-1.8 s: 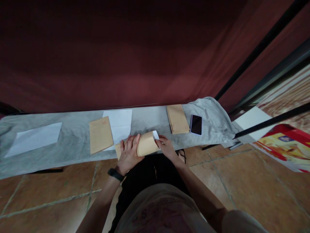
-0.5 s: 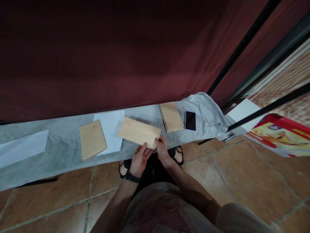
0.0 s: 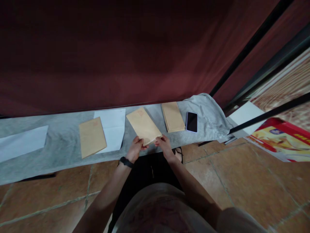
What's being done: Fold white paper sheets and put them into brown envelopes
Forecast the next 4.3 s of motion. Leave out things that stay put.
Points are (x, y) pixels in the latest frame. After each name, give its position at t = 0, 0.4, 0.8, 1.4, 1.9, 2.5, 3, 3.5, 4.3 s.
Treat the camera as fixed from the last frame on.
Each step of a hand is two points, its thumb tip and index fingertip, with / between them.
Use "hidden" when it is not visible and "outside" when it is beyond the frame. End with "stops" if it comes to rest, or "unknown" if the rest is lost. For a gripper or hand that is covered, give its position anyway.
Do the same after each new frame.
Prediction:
left hand: (146, 140)/(145, 139) (140, 137)/(140, 135) (153, 130)/(153, 123) (151, 122)/(150, 115) (150, 134)/(152, 127) (148, 151)/(151, 143) (147, 150)/(150, 143) (145, 147)/(149, 143) (146, 145)/(149, 138)
right hand: (156, 136)/(156, 138) (158, 139)/(155, 137) (154, 141)/(150, 140) (153, 141)/(149, 139) (154, 141)/(151, 140) (149, 137)/(144, 133) (142, 128)/(140, 121) (148, 138)/(145, 133) (149, 148)/(145, 141)

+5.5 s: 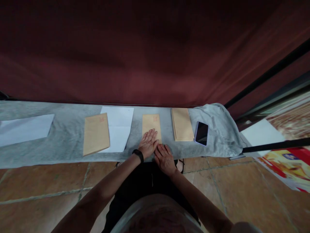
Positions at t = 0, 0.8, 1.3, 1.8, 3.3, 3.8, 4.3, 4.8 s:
left hand: (157, 142)/(157, 132) (159, 132)/(160, 124) (152, 157)/(152, 145) (146, 150)/(146, 141) (150, 144)/(149, 142) (159, 142)/(159, 134) (163, 126)/(161, 117) (161, 131)/(162, 124)
right hand: (155, 157)/(153, 149) (155, 156)/(153, 147) (156, 156)/(153, 147) (156, 154)/(156, 146) (159, 152)/(156, 149) (158, 156)/(155, 147) stops

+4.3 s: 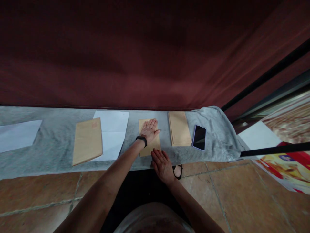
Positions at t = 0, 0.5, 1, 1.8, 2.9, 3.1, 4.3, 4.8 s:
brown envelope: (150, 137) (150, 136) (150, 135) (150, 137) (150, 137) (150, 136) (169, 124) (181, 128)
left hand: (159, 131)/(158, 122) (158, 136)/(159, 128) (156, 154)/(158, 143) (148, 170)/(150, 156) (145, 170)/(144, 156) (146, 170)/(145, 156) (144, 160)/(144, 151) (135, 157)/(135, 148)
right hand: (154, 163)/(151, 153) (154, 163)/(151, 153) (154, 163)/(152, 154) (151, 164)/(150, 154) (156, 162)/(157, 152) (160, 161)/(159, 152) (172, 143)/(174, 146) (184, 142)/(183, 145)

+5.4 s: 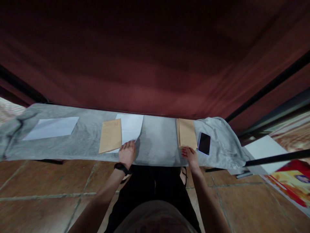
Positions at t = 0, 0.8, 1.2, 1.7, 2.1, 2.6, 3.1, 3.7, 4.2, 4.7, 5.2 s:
white paper sheet: (130, 129) (156, 140) stops
left hand: (133, 147)/(135, 144) (150, 149)/(147, 140) (155, 149)/(158, 141) (148, 145)/(146, 137) (149, 142)/(147, 135) (155, 131)/(155, 125) (148, 130)/(144, 123) (157, 152)/(157, 143) (151, 159)/(151, 147) (143, 144)/(142, 139) (148, 143)/(146, 135)

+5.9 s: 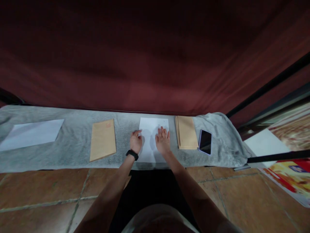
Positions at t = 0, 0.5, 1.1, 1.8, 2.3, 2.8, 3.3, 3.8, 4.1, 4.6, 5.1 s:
white paper sheet: (154, 138) (154, 137) (154, 138) (153, 138) (153, 137) (153, 137) (154, 106) (154, 143) stops
left hand: (139, 137)/(141, 131) (155, 134)/(152, 127) (150, 138)/(146, 130) (164, 162)/(166, 153) (149, 157)/(148, 147) (140, 135)/(139, 137) (134, 113)/(132, 118) (139, 151)/(136, 151) (138, 152)/(139, 144) (153, 148)/(155, 139) (151, 144)/(150, 135)
right hand: (157, 136)/(159, 129) (157, 134)/(158, 127) (166, 154)/(166, 144) (167, 156)/(166, 146) (163, 153)/(164, 144) (168, 136)/(168, 137) (174, 116)/(175, 120) (169, 149)/(169, 152) (170, 150)/(170, 143) (157, 147)/(156, 140) (155, 141)/(157, 135)

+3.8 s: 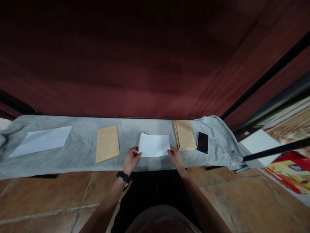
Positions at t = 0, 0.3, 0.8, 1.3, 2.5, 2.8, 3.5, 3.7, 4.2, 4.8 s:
left hand: (141, 152)/(138, 153) (140, 154)/(140, 147) (153, 149)/(155, 141) (152, 146)/(151, 138) (149, 145)/(143, 138) (151, 146)/(147, 139) (153, 146)/(150, 138) stops
right hand: (169, 149)/(168, 152) (170, 151)/(170, 144) (157, 148)/(156, 142) (156, 143)/(157, 137) (161, 150)/(165, 142) (163, 150)/(167, 142) (161, 148)/(165, 140) (152, 145)/(154, 139) (160, 143)/(164, 136) (165, 150)/(168, 142)

